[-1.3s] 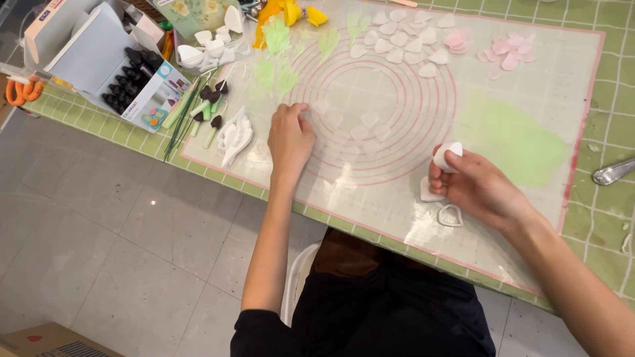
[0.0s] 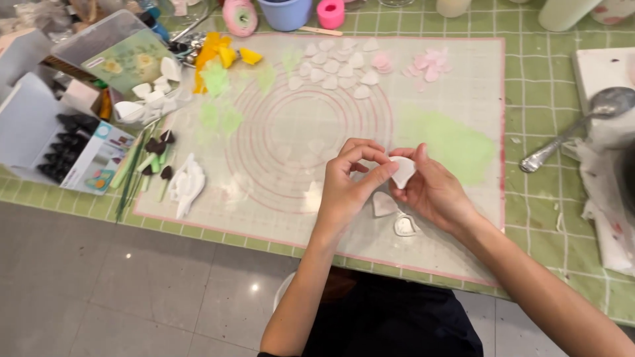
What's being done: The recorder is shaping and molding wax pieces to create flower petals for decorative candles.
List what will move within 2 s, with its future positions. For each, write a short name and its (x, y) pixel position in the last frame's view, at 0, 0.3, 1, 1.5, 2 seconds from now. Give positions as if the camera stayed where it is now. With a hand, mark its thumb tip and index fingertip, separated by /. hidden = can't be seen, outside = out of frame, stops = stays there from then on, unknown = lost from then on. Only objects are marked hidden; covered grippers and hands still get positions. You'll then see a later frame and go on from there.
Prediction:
white silicone petal mold half: (402, 172) (404, 172) (407, 164) (408, 167) (415, 157)
thin translucent wax petal: (399, 169) (403, 169) (405, 162) (410, 159) (415, 155)
left hand: (393, 168)/(388, 166) (402, 169)/(393, 169) (403, 161)/(393, 162) (404, 156)/(405, 150) (376, 189)/(380, 169)
right hand: (428, 144)/(387, 155) (424, 148)/(394, 164) (428, 147)/(400, 155) (414, 159)/(400, 157) (430, 147)/(408, 139)

